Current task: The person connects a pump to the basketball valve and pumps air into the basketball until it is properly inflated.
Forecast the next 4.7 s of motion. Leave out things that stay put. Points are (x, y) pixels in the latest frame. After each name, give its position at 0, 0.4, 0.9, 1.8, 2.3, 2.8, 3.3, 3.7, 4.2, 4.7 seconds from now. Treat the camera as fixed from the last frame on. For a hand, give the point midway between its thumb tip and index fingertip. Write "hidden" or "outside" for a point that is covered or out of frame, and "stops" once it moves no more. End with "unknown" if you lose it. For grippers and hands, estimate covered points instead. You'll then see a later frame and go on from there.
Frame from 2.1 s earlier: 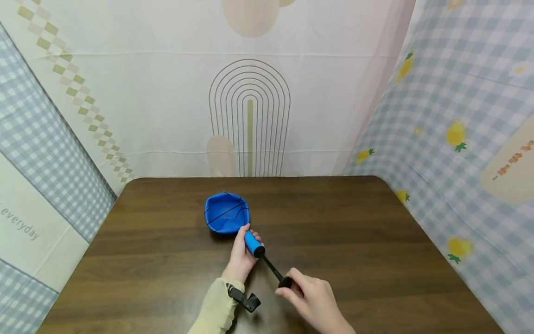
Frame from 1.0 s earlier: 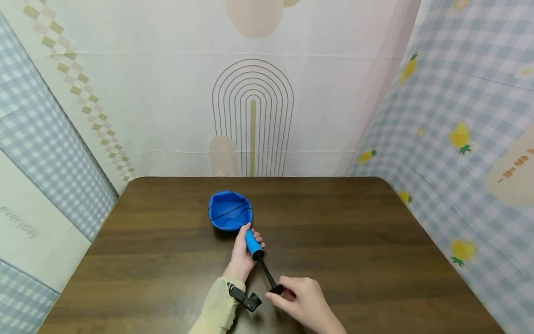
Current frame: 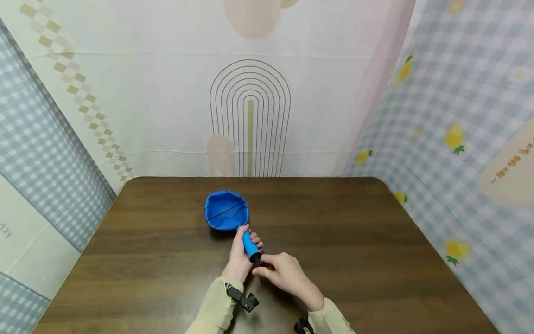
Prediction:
right hand: (262, 273) (268, 291) (281, 303) (261, 279) (277, 309) (266, 274) (262, 278) (271, 304) (265, 284) (259, 271)

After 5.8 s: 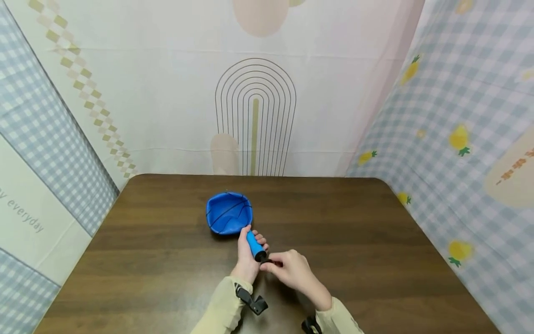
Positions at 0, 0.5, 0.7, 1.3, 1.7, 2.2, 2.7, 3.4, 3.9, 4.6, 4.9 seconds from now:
right hand: (272, 270) (274, 271) (277, 283) (281, 295) (269, 267) (266, 287) (286, 304) (268, 271) (279, 311) (267, 267) (270, 283)

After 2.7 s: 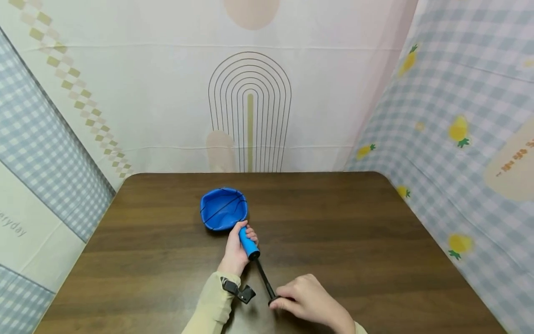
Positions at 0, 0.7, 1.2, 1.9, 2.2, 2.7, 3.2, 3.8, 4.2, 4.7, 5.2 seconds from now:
right hand: (283, 302) (265, 269) (276, 310) (264, 266) (267, 282) (276, 308) (263, 266) (267, 284) (271, 308) (265, 283) (264, 270)

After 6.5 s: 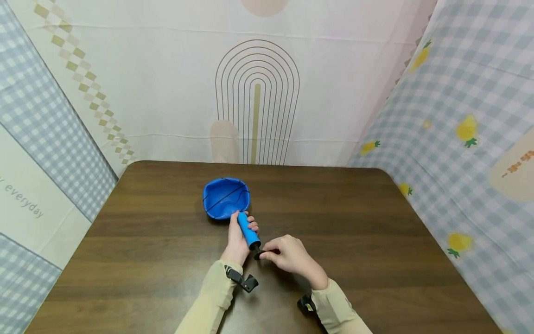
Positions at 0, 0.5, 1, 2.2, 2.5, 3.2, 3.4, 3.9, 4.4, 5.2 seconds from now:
deflated blue basketball: (226, 199) (226, 199) (222, 201) (222, 201) (222, 202) (223, 201) (222, 201) (224, 202) (223, 202) (213, 202)
right hand: (265, 257) (263, 263) (269, 272) (266, 291) (260, 265) (263, 287) (266, 290) (257, 262) (277, 293) (257, 260)

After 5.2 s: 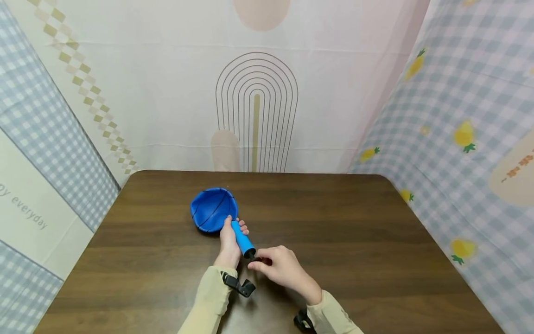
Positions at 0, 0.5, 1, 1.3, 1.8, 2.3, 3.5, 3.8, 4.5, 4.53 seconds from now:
blue hand pump with black plunger: (243, 240) (232, 236) (239, 240) stops
deflated blue basketball: (214, 210) (200, 207) (208, 208) stops
left hand: (236, 217) (223, 212) (230, 216) stops
right hand: (258, 267) (269, 290) (255, 265) (257, 271) (271, 292) (256, 264) (252, 258) stops

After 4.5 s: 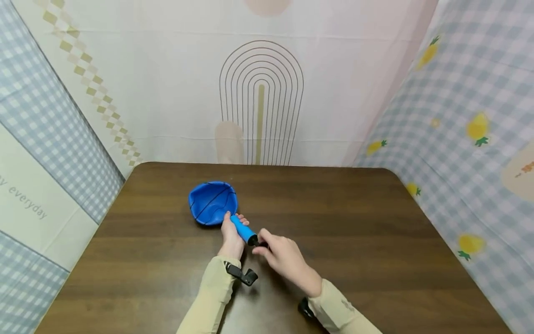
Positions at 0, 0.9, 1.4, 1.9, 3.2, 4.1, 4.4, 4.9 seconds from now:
deflated blue basketball: (213, 202) (208, 200) (209, 201) (207, 199) (220, 197) (227, 197) (220, 197) (219, 198)
left hand: (234, 211) (230, 207) (232, 209) (228, 206) (240, 204) (245, 209) (239, 207) (239, 209)
right hand: (258, 251) (266, 274) (255, 250) (261, 276) (262, 285) (262, 266) (271, 290) (261, 259)

